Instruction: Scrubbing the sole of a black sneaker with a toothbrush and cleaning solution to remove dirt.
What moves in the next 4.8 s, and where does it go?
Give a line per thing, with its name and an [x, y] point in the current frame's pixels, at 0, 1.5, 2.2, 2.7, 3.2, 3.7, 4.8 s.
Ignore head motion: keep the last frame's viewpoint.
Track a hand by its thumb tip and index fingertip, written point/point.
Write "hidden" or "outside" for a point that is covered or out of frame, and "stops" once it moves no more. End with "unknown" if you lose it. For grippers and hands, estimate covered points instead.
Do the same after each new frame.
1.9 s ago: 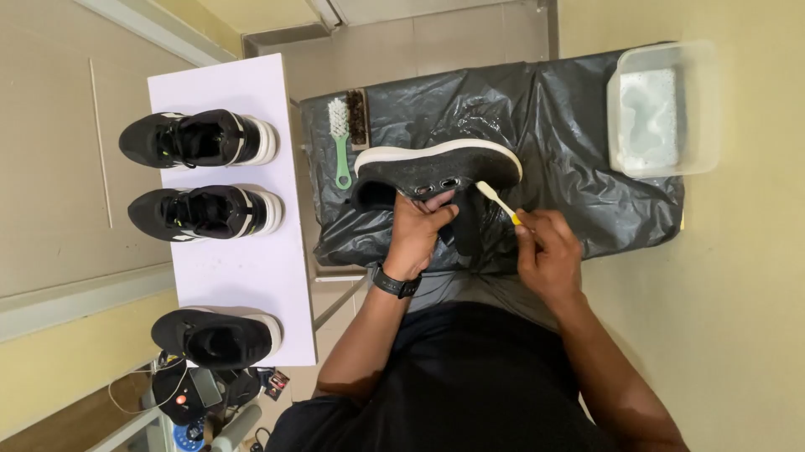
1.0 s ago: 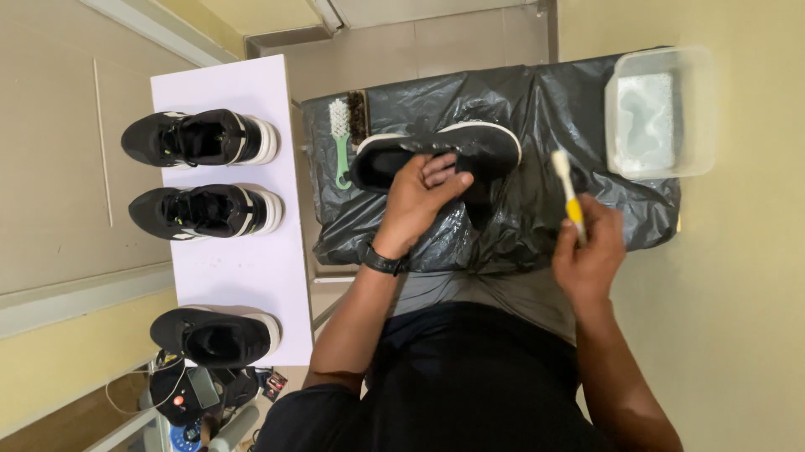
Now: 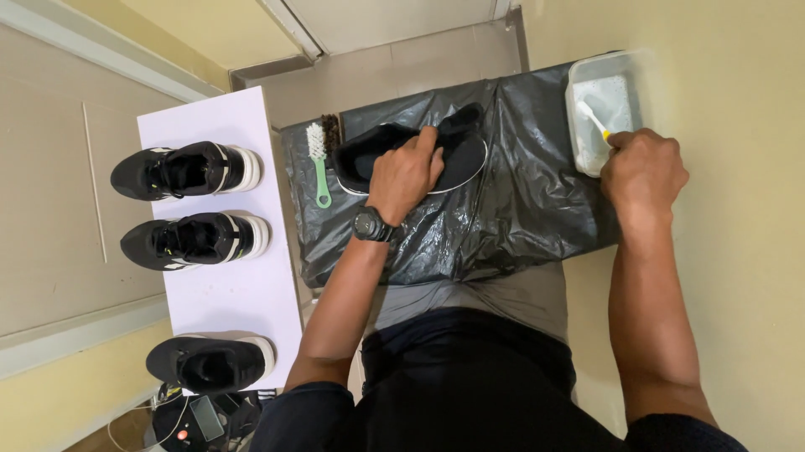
black sneaker with white sole: [410, 161] [414, 207] [413, 213] stops
white and yellow toothbrush: [601, 128] [495, 207] [478, 207] [451, 214] [485, 195] [478, 198] [480, 208]
left hand: [438, 152]/[427, 146] [445, 192]/[462, 178] [432, 217]/[414, 207] [416, 215]/[418, 207] [404, 212]/[416, 214] [433, 205]/[417, 206] [417, 204]/[417, 205]
right hand: [632, 162]/[609, 141] [498, 236]/[502, 214] [493, 230]/[483, 221] [463, 236]/[457, 224] [498, 221]/[489, 206] [493, 227]/[481, 210] [491, 239]/[483, 224]

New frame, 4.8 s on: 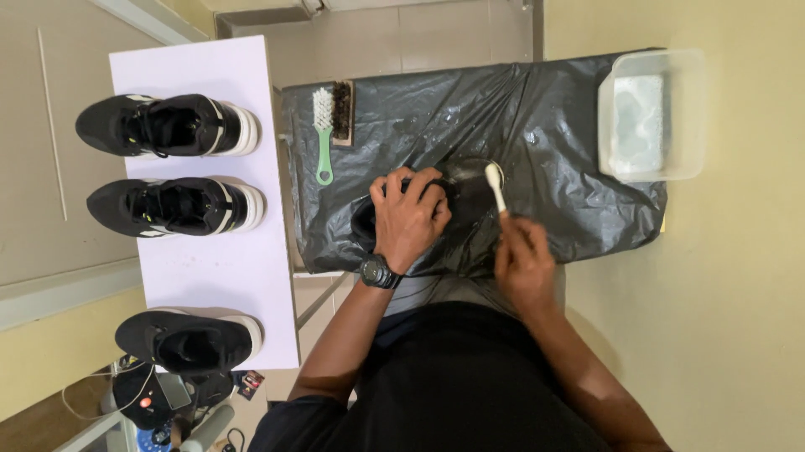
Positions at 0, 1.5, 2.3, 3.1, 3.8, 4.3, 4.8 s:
white and yellow toothbrush: [501, 203] [480, 222] [477, 228] [471, 218] [467, 208] [471, 210] [493, 223]
left hand: [438, 194]/[439, 195] [445, 192]/[460, 168] [448, 177]/[456, 155] [443, 179]/[458, 137] [441, 177]/[456, 137] [441, 175]/[464, 144] [447, 182]/[469, 157]
right hand: [507, 237]/[502, 221] [492, 250]/[481, 235] [489, 256]/[478, 240] [480, 246]/[470, 224] [477, 237]/[466, 213] [481, 243]/[472, 215] [504, 252]/[492, 231]

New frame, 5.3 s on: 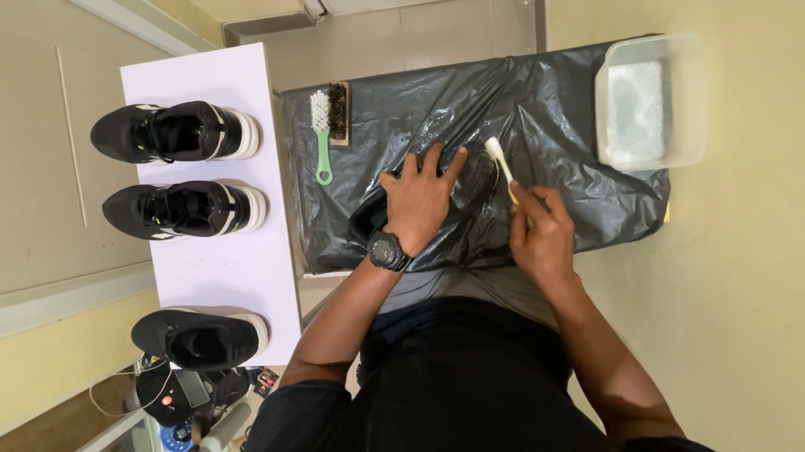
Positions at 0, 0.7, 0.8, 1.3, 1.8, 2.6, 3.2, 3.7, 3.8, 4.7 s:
white and yellow toothbrush: [509, 177] [511, 202] [508, 186] [489, 217] [469, 240] [491, 223] [503, 215] [499, 221] [488, 231] [512, 208]
right hand: [518, 207]/[512, 186] [516, 228]/[512, 211] [514, 212]/[510, 195] [501, 249]/[491, 232] [485, 266]/[470, 248] [509, 253]/[494, 237] [522, 243]/[508, 229] [518, 250]/[502, 234] [507, 258]/[491, 243] [533, 237]/[518, 223]

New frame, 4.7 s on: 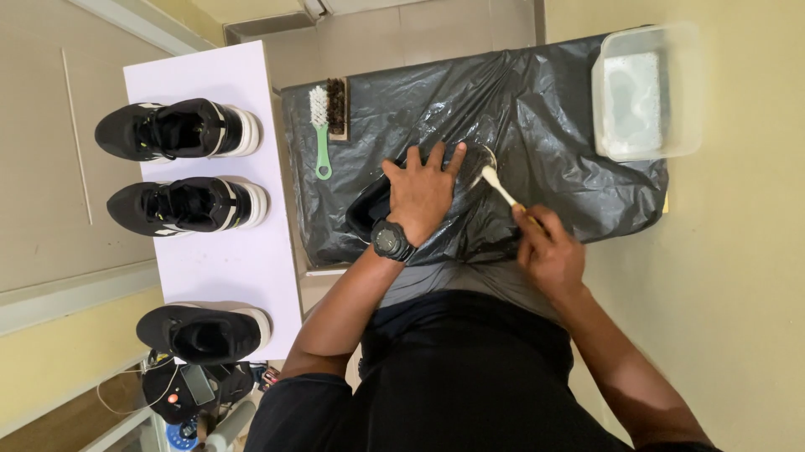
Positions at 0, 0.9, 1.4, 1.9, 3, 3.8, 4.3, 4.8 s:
black sneaker with white sole: [421, 193] [422, 194] [423, 196] [441, 185] [444, 175] stops
white and yellow toothbrush: [509, 200] [528, 176] [649, 107] [642, 113] [519, 159] [431, 239] [496, 194] [463, 211]
left hand: [442, 172]/[463, 149] [438, 187]/[454, 154] [381, 239]/[391, 216] [413, 234]/[404, 206] [426, 233]/[403, 190] [423, 231]/[389, 186] [420, 234]/[387, 186] [419, 232]/[377, 185]
right hand: [531, 229]/[515, 215] [551, 214]/[535, 193] [679, 141]/[656, 121] [672, 151]/[652, 119] [545, 179]/[532, 173] [458, 258]/[439, 245] [519, 221]/[503, 204] [486, 240]/[468, 221]

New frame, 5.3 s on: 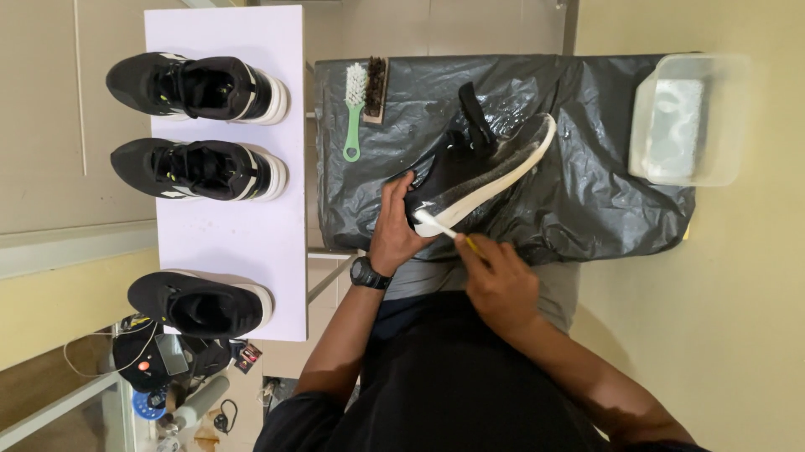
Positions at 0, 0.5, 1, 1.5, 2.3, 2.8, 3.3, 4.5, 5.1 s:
black sneaker with white sole: [475, 171] [479, 170] [476, 172] [477, 167] [476, 154] [487, 158] [482, 160] [491, 164] [492, 162]
white and yellow toothbrush: [452, 234] [457, 240] [555, 179] [643, 126] [689, 120] [677, 122] [562, 153] [509, 180] [460, 242]
left hand: [446, 227]/[410, 172] [446, 226]/[423, 177] [448, 228]/[425, 178] [449, 226]/[422, 173] [434, 193]/[421, 159] [415, 197]/[413, 165] [468, 228]/[420, 171] [475, 225]/[437, 171] [476, 222]/[436, 167]
right hand: [478, 256]/[458, 240] [484, 262]/[465, 248] [574, 213]/[562, 191] [649, 163]/[642, 150] [704, 164]/[687, 136] [693, 162]/[683, 129] [575, 194]/[571, 170] [528, 206]/[515, 186] [488, 259]/[469, 251]

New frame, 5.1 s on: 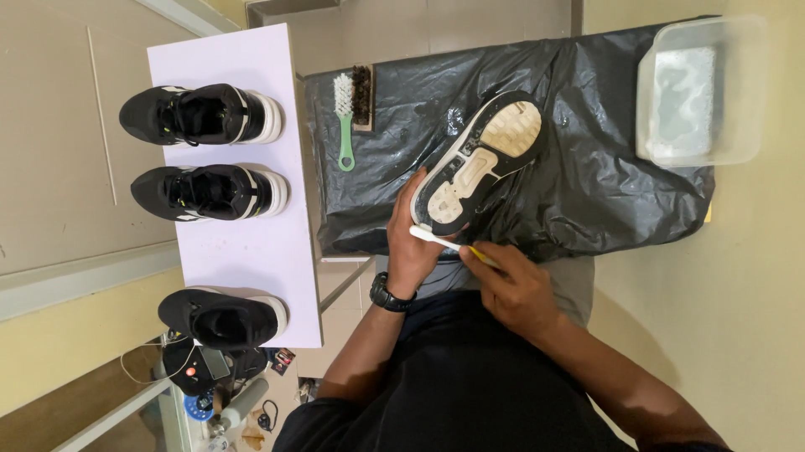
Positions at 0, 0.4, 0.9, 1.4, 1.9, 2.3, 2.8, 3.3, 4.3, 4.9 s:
white and yellow toothbrush: [453, 246] [496, 190] [460, 247] [515, 190] [462, 252] [514, 191] [508, 185] [473, 211] [455, 223] [507, 163]
right hand: [482, 261]/[462, 254] [518, 215]/[503, 200] [489, 265]/[469, 256] [536, 215]/[523, 201] [483, 265]/[469, 261] [533, 218]/[522, 206] [530, 215]/[514, 197] [497, 238]/[482, 225] [479, 240]/[466, 235] [527, 188]/[513, 172]

